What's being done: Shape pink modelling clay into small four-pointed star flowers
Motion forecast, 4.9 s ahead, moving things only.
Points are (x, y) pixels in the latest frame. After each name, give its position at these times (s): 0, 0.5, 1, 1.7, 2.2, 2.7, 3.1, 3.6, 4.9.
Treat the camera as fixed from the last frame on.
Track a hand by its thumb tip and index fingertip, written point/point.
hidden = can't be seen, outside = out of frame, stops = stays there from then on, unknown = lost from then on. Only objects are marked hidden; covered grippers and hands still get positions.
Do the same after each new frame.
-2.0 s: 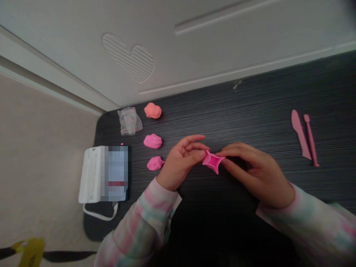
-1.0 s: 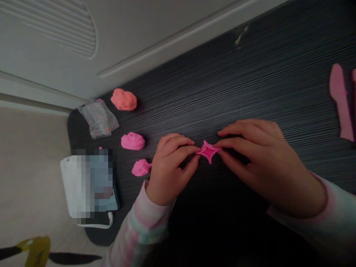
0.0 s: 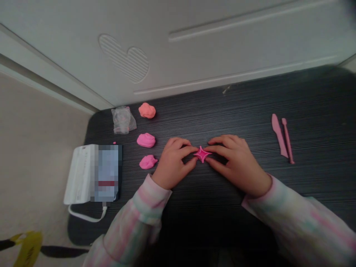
left hand: (197, 157)/(200, 151) (197, 158)/(200, 152) (197, 157)/(200, 152) (198, 157)/(198, 147) (198, 158)/(196, 146) (202, 163)/(201, 155) (200, 158)/(202, 153) (197, 155)/(199, 151) (198, 155)/(195, 153)
right hand: (209, 158)/(204, 152) (209, 158)/(205, 152) (208, 158)/(206, 153) (212, 157)/(209, 150) (214, 158)/(209, 147) (212, 160)/(208, 153) (212, 162)/(208, 152) (216, 157)/(210, 148) (212, 157)/(211, 157)

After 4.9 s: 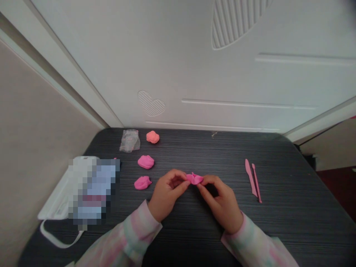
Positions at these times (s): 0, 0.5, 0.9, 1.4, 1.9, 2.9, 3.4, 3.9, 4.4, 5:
left hand: (190, 183)/(187, 181) (190, 184)/(185, 174) (190, 185)/(186, 171) (190, 185)/(188, 171) (191, 186)/(188, 172) (191, 187)/(186, 173) (191, 186)/(185, 174) (190, 185)/(185, 173) (189, 184)/(186, 170) (188, 184)/(184, 170)
right hand: (200, 187)/(200, 186) (199, 187)/(197, 182) (199, 187)/(196, 179) (198, 188)/(194, 180) (199, 188)/(194, 181) (199, 191)/(195, 185) stops

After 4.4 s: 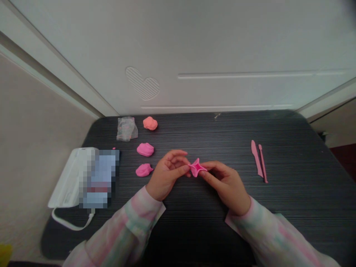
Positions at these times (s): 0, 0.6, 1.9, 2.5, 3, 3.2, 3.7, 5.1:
left hand: (191, 169)/(186, 155) (190, 169)/(185, 155) (187, 170)/(193, 160) (187, 170)/(192, 158) (183, 165)/(189, 157) (185, 169)/(192, 169) (188, 172)/(193, 169) (185, 172)/(192, 160)

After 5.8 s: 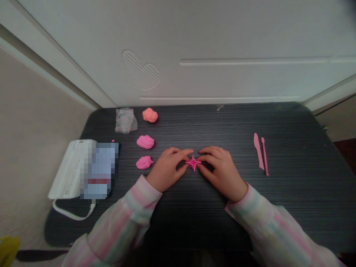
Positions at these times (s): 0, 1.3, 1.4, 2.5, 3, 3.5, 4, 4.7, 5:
pink four-pointed clay flower: (193, 162) (253, 117) stops
pink clay lump: (145, 162) (145, 162) (145, 162) (149, 161) (168, 158) (190, 178) (189, 182) (185, 195) (182, 181)
small pink clay piece: hidden hidden hidden hidden hidden hidden hidden (213, 165) (219, 158)
left hand: (186, 164)/(193, 151) (186, 159)/(191, 154) (186, 160)/(191, 155) (153, 165)/(154, 161) (174, 157)/(168, 167) (198, 176)/(193, 183) (197, 184)/(191, 192) (197, 201)/(194, 210) (191, 184)/(200, 186)
right hand: (199, 165)/(197, 162) (259, 120)/(256, 121) (258, 121)/(256, 121) (273, 124)/(270, 122) (316, 119)/(318, 110) (194, 185)/(185, 170) (195, 189)/(188, 184) (210, 166)/(209, 166) (218, 158)/(211, 154)

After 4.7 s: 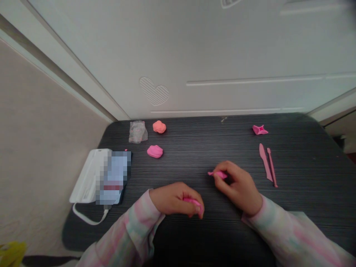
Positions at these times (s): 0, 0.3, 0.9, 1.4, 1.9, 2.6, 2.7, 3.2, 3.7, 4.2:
pink clay lump: (192, 204) (189, 190) (184, 180) (147, 172) (147, 165) stops
small pink clay piece: (219, 175) (224, 168) (222, 168) (220, 167) (218, 174) (219, 172) (218, 169) (221, 170) (213, 164) (206, 170)
left hand: (205, 210)/(202, 220) (199, 193)/(207, 195) (190, 180)/(189, 189) (151, 176)/(143, 158) (149, 170)/(150, 162) (152, 170)/(150, 160) (152, 171)/(150, 159) (208, 176)/(210, 166) (208, 166)/(215, 167) (207, 168)/(211, 172)
right hand: (216, 176)/(215, 176) (224, 168)/(217, 164) (228, 160)/(221, 155) (216, 170)/(217, 162) (215, 173)/(215, 178) (214, 175)/(214, 171) (216, 172)/(211, 166) (214, 173)/(218, 169) (213, 165)/(207, 162) (201, 173)/(204, 164)

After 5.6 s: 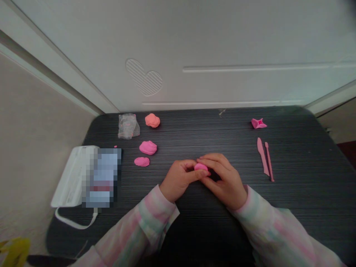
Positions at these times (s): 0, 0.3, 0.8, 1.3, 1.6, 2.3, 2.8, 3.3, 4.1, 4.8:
small pink clay piece: (201, 168) (204, 167) (197, 162) (198, 160) stops
left hand: (208, 171)/(209, 174) (205, 169)/(208, 168) (202, 163)/(201, 164) (200, 162)/(204, 163) (201, 163)/(203, 164) (204, 165)/(202, 162) (203, 163)/(199, 153) stops
right hand: (200, 173)/(196, 162) (200, 172)/(198, 159) (209, 165)/(204, 160) (204, 168)/(202, 164) (206, 167)/(203, 165) (206, 167)/(205, 165) (210, 164)/(205, 164) (209, 165)/(207, 165) (210, 163)/(209, 164) (205, 166)/(210, 167)

